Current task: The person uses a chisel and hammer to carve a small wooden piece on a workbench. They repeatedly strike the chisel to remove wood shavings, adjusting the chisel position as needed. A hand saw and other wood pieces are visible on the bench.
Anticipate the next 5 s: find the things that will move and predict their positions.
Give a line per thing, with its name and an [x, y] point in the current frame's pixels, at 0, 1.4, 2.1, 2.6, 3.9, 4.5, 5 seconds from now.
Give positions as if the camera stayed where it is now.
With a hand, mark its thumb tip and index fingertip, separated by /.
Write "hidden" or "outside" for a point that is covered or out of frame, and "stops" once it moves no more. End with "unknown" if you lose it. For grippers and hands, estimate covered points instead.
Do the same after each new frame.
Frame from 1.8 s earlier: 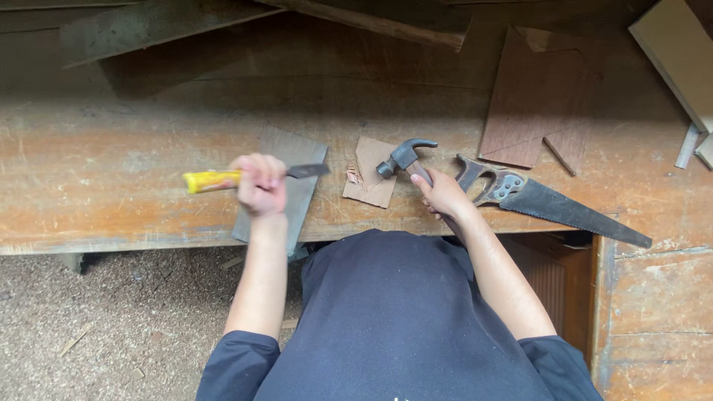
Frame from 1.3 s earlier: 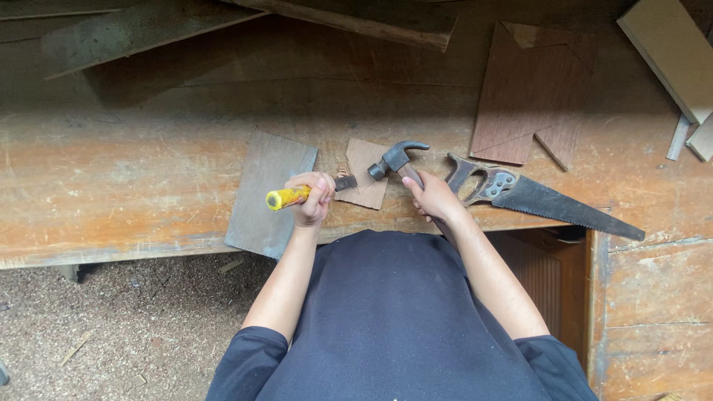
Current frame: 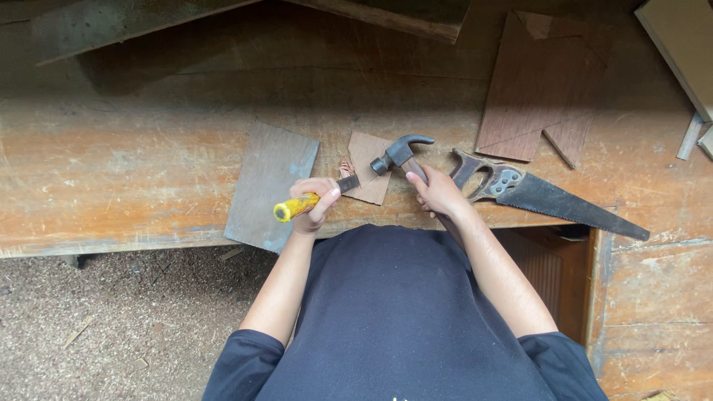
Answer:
chisel with yellow handle: [319, 196] [356, 179] [355, 173] [352, 178] [350, 178] [352, 178] [372, 179]
claw hammer with wooden handle: [416, 174] [487, 246] [465, 335] [396, 224] [496, 260] [412, 211] [413, 185]
small notched wooden piece: [367, 168] [363, 172] [355, 167] [358, 167] [355, 169] stops
left hand: [337, 190]/[329, 204] [381, 189]/[371, 182] [379, 184]/[372, 177] [376, 190]/[378, 172] [375, 183]/[364, 182] [373, 188]/[368, 181] [390, 187]/[384, 174]
right hand: [408, 174]/[412, 174] [454, 255]/[466, 244] [395, 319]/[403, 303] [389, 248]/[401, 216] [465, 276]/[475, 251] [408, 231]/[414, 207] [400, 190]/[405, 188]

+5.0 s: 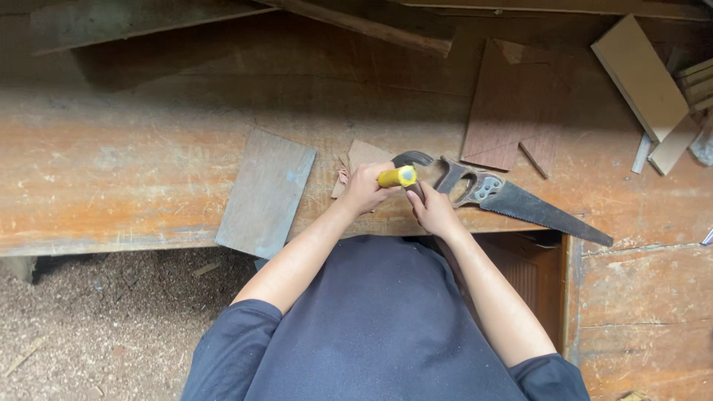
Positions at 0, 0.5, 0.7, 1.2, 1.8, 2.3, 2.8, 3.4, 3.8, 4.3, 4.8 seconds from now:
chisel with yellow handle: [383, 179] [416, 174] [416, 175] [310, 187] [290, 191] [307, 193] [324, 196] [349, 190] [364, 188] stops
claw hammer with wooden handle: [419, 187] [430, 189] [430, 189] [420, 183] [420, 183] [417, 183] [417, 183] [418, 179] [480, 170] [440, 224] [431, 221]
left hand: [400, 186]/[395, 174] [433, 177]/[428, 170] [435, 176]/[433, 166] [327, 175]/[323, 187] [292, 181]/[290, 199] [317, 185]/[307, 202] [349, 181]/[344, 197] [378, 182]/[367, 193] [392, 201]/[380, 194] [380, 209]/[374, 194] [387, 200]/[375, 192]
right hand: [408, 191]/[411, 192] [421, 193]/[421, 202] [422, 194]/[421, 203] [414, 187]/[421, 186] [414, 187]/[421, 186] [414, 189]/[421, 190] [413, 187]/[420, 183] [413, 187]/[419, 185] [469, 187]/[469, 171] [429, 243]/[441, 223] [426, 244]/[436, 219]

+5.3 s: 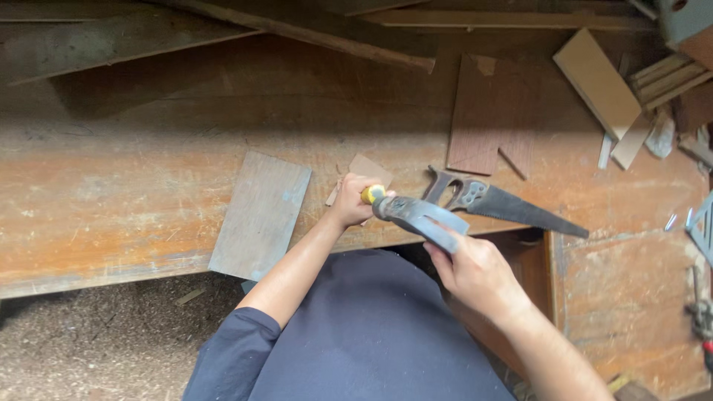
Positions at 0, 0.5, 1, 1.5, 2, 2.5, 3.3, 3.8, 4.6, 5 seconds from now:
chisel with yellow handle: [368, 195] [370, 195] [372, 190] [345, 186] [316, 190] [323, 180] [350, 183] [389, 178] [388, 183] [390, 186]
claw hammer with wooden handle: [429, 231] [443, 222] [440, 211] [428, 197] [425, 199] [425, 200] [425, 197] [470, 168] [467, 194] [630, 247]
small notched wooden piece: [362, 187] [369, 186] [371, 179] [377, 185] [383, 182] [383, 182] [383, 182] [383, 182] [379, 184] [379, 187]
left hand: [397, 200]/[381, 200] [394, 205]/[383, 198] [394, 203]/[395, 188] [375, 189]/[360, 193] [316, 182]/[306, 191] [330, 176]/[321, 186] [382, 179]/[368, 190] [415, 175]/[401, 178] [411, 194]/[414, 175] [416, 190]/[406, 183]
right hand: [431, 249]/[432, 226] [442, 243]/[448, 225] [444, 229]/[443, 207] [425, 202]/[431, 202] [423, 202]/[427, 196] [424, 207]/[427, 201] [424, 204]/[428, 199] [467, 187]/[468, 171] [462, 217]/[469, 188] [555, 247]/[562, 236]

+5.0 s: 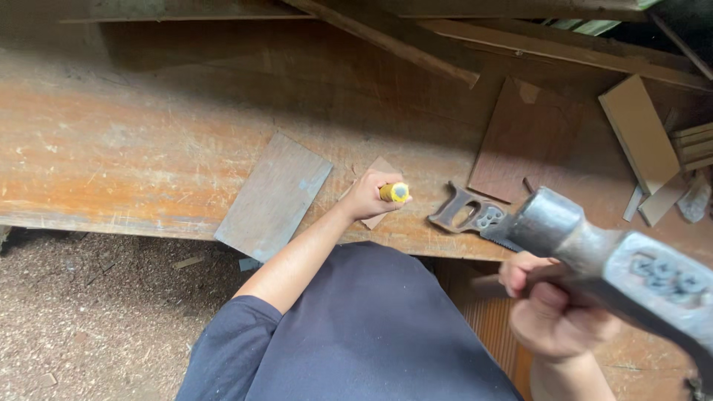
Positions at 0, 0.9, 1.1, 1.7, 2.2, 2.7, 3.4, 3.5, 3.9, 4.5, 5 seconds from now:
chisel with yellow handle: [387, 193] [388, 195] [388, 197] [388, 200] [389, 196] [397, 200] [416, 212] [417, 211] [406, 200] [305, 172] [324, 170]
claw hammer with wooden handle: [602, 284] [554, 264] [516, 264] [474, 231] [458, 225] [418, 226] [425, 238] [427, 236] [427, 229] [423, 225] [422, 223]
left hand: [410, 201]/[402, 193] [407, 205]/[401, 198] [405, 207]/[406, 197] [407, 210]/[400, 202] [404, 212]/[406, 199] [411, 212]/[409, 201] [440, 222]/[436, 212] [449, 226]/[438, 212] [432, 218]/[426, 204] [274, 156]/[292, 173] [327, 153]/[326, 166]
right hand: [531, 274]/[539, 263] [523, 273]/[519, 249] [471, 263]/[466, 261] [468, 254]/[475, 231] [453, 244]/[463, 226] [412, 229]/[414, 234] [418, 235]/[416, 249] [418, 233]/[416, 245] [416, 229]/[416, 235] [417, 225]/[415, 231] [417, 226]/[414, 229]

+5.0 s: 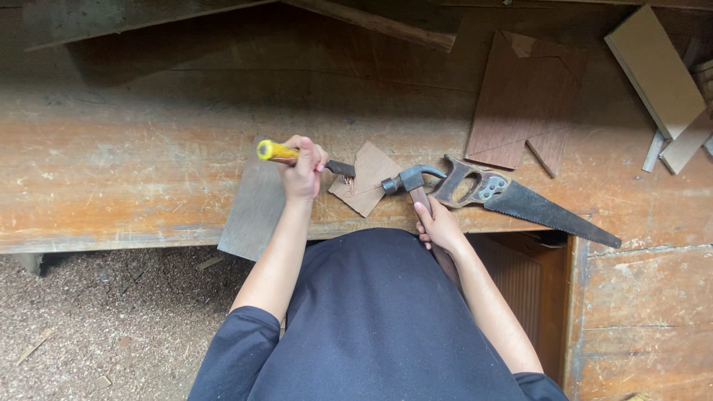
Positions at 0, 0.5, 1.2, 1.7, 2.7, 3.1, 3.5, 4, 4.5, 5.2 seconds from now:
chisel with yellow handle: [305, 159] [357, 170] [336, 164] [346, 180] [350, 182] [364, 183] [361, 181] [361, 179] [362, 180] [352, 178]
claw hammer with wooden handle: [421, 200] [421, 200] [423, 199] [422, 200] [422, 201] [461, 191] [429, 208] [433, 220] [411, 230] [408, 217]
left hand: [305, 141]/[308, 154] [384, 169]/[371, 171] [368, 156]/[360, 169] [376, 168]/[364, 178] [380, 173]/[368, 180] [391, 178]/[377, 182] [383, 183]/[379, 177] [386, 186]/[380, 173] [388, 187]/[384, 178] [384, 184]/[375, 176]
right hand: [416, 205]/[414, 207] [415, 203]/[414, 206] [417, 203]/[416, 208] [416, 204]/[415, 208] [417, 205]/[414, 207] [452, 211]/[453, 191] [430, 232]/[440, 210] [433, 238]/[439, 212] [410, 250]/[414, 227] [398, 234]/[401, 216]

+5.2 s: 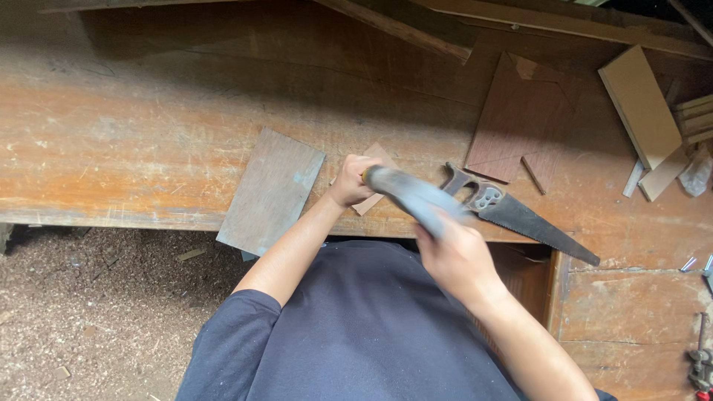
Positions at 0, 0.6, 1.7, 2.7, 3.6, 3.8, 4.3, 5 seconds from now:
chisel with yellow handle: [363, 178] [327, 162] [311, 159] [326, 173] [358, 185] [363, 188] [376, 197] [370, 188]
claw hammer with wooden handle: [426, 212] [417, 205] [419, 207] [420, 208] [424, 204] [428, 205] [532, 313] [451, 240]
left hand: [394, 186]/[386, 178] [350, 163]/[347, 167] [306, 136]/[307, 156] [339, 160]/[336, 171] [383, 196]/[363, 197] [383, 203]/[370, 199] [389, 213]/[385, 203] [387, 203]/[372, 200]
right hand: [414, 228]/[419, 210] [411, 214]/[417, 218] [413, 214]/[421, 210] [415, 214]/[423, 212] [418, 213]/[420, 213] [421, 211]/[421, 213] [470, 301]/[465, 282] [433, 252]/[450, 231]

